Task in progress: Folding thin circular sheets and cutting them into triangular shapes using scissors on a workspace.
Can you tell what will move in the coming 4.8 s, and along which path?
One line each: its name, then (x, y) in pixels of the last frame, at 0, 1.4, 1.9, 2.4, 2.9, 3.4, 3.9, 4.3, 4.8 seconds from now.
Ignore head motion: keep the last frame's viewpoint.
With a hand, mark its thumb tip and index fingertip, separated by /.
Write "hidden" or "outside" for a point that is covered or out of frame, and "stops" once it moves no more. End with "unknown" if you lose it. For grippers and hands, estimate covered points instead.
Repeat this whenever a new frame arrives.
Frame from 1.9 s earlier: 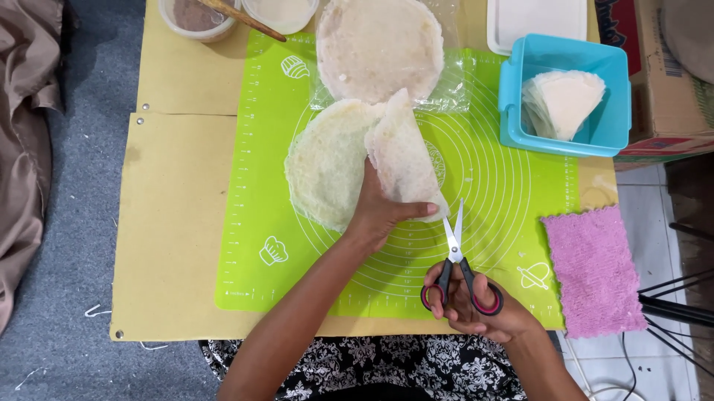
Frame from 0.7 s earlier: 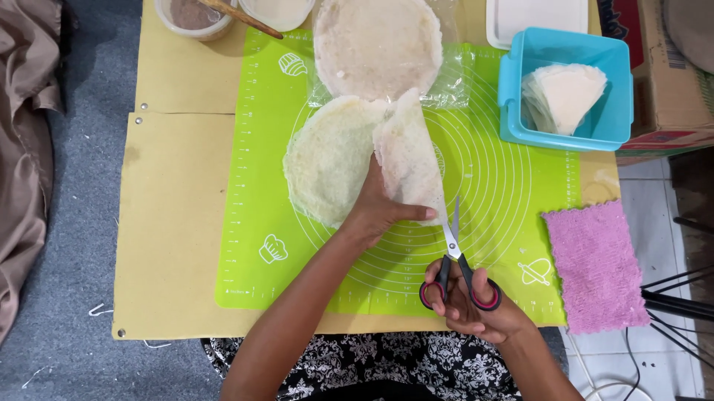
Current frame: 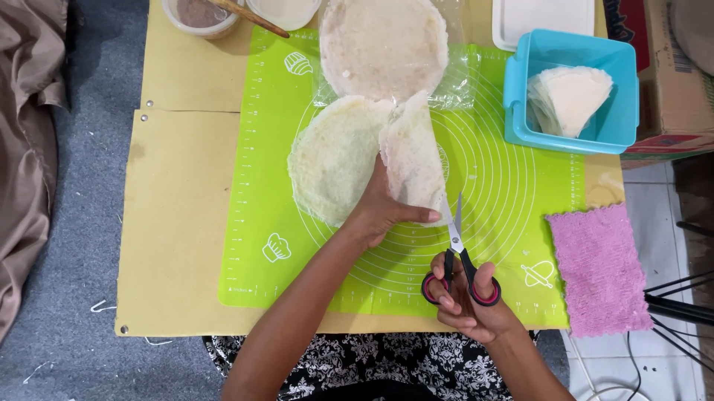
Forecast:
black and pink scissors: (457, 250) (455, 255) (455, 248) (454, 242) (454, 245) (460, 231) (455, 221) (458, 222) (460, 208)
folded thin pastry sheet: (414, 162) (415, 164) (417, 166) (417, 164) (416, 165) (420, 165) (416, 163) (419, 162) (419, 145)
left hand: (439, 214)/(397, 141) (440, 215)/(391, 141) (440, 217)/(393, 144) (441, 216)/(387, 145) (440, 215)/(389, 141) (445, 224)/(388, 143) (443, 221)/(388, 143) (443, 220)/(412, 124) (445, 203)/(427, 113)
right hand: (489, 268)/(440, 278) (486, 277)/(440, 288) (486, 268)/(437, 277) (486, 261)/(442, 274) (488, 265)/(440, 279) (507, 240)/(444, 252) (497, 231)/(437, 245) (495, 233)/(440, 247) (501, 226)/(441, 239)

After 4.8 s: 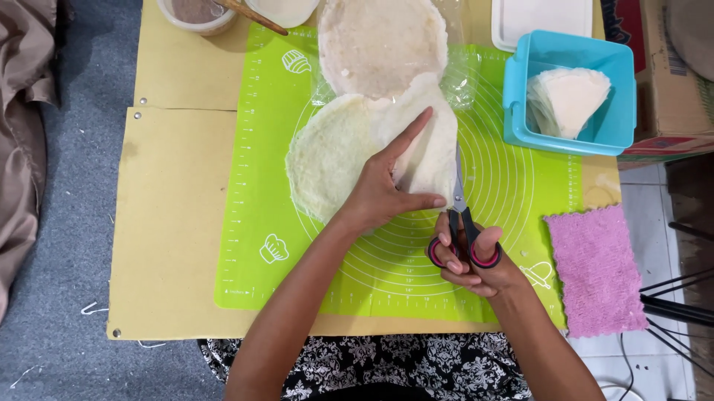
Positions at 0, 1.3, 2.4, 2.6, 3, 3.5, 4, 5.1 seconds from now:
black and pink scissors: (461, 208) (449, 200) (449, 195) (448, 190) (449, 191) (449, 188) (454, 176) (458, 174)
folded thin pastry sheet: (422, 145) (408, 150) (409, 153) (408, 151) (408, 153) (409, 153) (412, 154) (415, 159)
left hand: (447, 204)/(429, 112) (421, 175)/(413, 131) (422, 195)/(411, 135) (423, 195)/(412, 134) (422, 197)/(413, 136) (422, 198)/(415, 136) (424, 201)/(422, 141) (428, 196)/(426, 144)
right hand: (502, 227)/(442, 239) (492, 211)/(427, 222) (492, 205)/(433, 220) (491, 198)/(433, 213) (485, 202)/(438, 218) (496, 194)/(430, 212) (499, 179)/(436, 195) (492, 185)/(440, 202)

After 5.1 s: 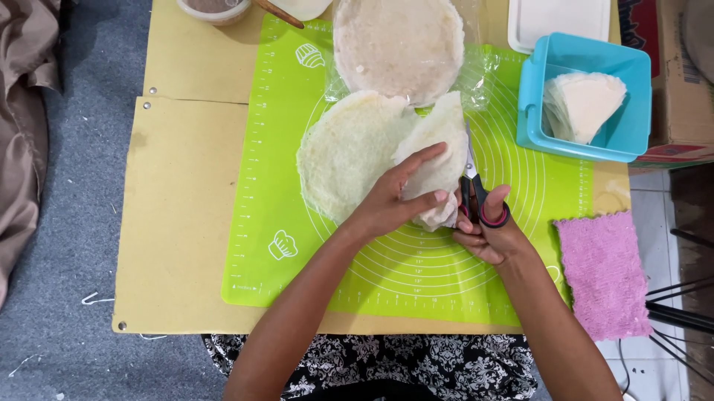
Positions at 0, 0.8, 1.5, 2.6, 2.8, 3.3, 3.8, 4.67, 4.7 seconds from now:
black and pink scissors: (472, 175) (464, 182) (476, 192) (470, 198) (469, 201) (473, 196) (478, 194) (485, 182) (485, 182)
folded thin pastry sheet: (433, 159) (426, 171) (439, 163) (439, 164) (437, 164) (439, 170) (441, 165) stops
left hand: (445, 197)/(444, 145) (438, 113)/(460, 119) (455, 137)/(450, 124) (453, 139)/(454, 134) (446, 139)/(447, 137) (458, 149)/(453, 152) (472, 150)/(477, 138) (471, 157)/(472, 153) (470, 157)/(470, 154)
right hand: (507, 187)/(452, 203) (496, 184)/(447, 205) (515, 214)/(456, 221) (496, 228)/(444, 225) (499, 235)/(443, 230) (499, 228)/(443, 221) (512, 224)/(448, 222) (517, 213)/(458, 215) (518, 212)/(458, 214)

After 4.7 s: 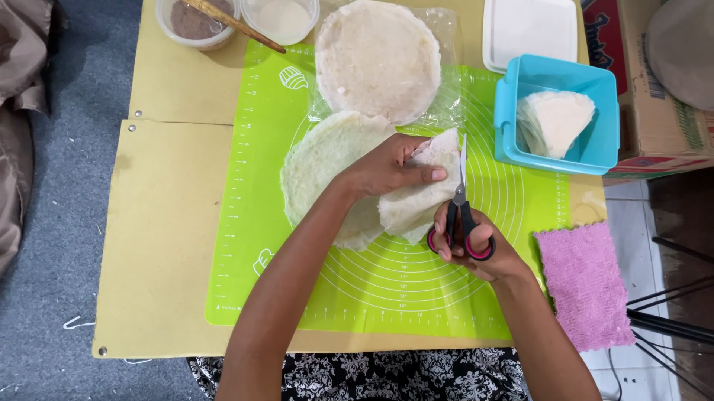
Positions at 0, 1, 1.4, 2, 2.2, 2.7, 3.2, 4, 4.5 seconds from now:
black and pink scissors: (461, 199) (462, 196) (471, 198) (480, 203) stops
folded thin pastry sheet: (422, 186) (415, 188) (414, 182) (425, 167) (400, 205) (400, 217) (401, 220) (396, 222) (408, 218)
left hand: (445, 176)/(445, 172) (439, 171)/(441, 156) (431, 153)/(422, 150) (439, 182)/(441, 187) (411, 250)/(409, 252) (377, 205)/(365, 191) (377, 203)/(372, 202) (384, 186)/(366, 184) (398, 203)/(391, 196)
right hand: (491, 228)/(437, 230) (454, 237)/(444, 215) (482, 222)/(496, 225) (430, 165)/(432, 150) (437, 191)/(425, 187) (425, 170)/(422, 155) (418, 172)/(413, 151) (421, 166)/(422, 149) (468, 160)/(448, 150)

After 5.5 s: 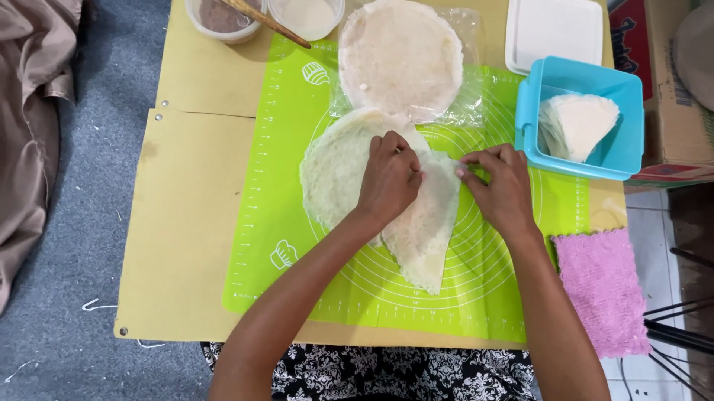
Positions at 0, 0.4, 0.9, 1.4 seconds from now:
left hand: (418, 174)/(414, 170) (419, 172)/(418, 174) (408, 171)/(406, 158) (435, 274)/(424, 282)
right hand: (461, 172)/(464, 160) (463, 159)/(463, 155) (451, 162)/(454, 147) (461, 249)/(457, 238)

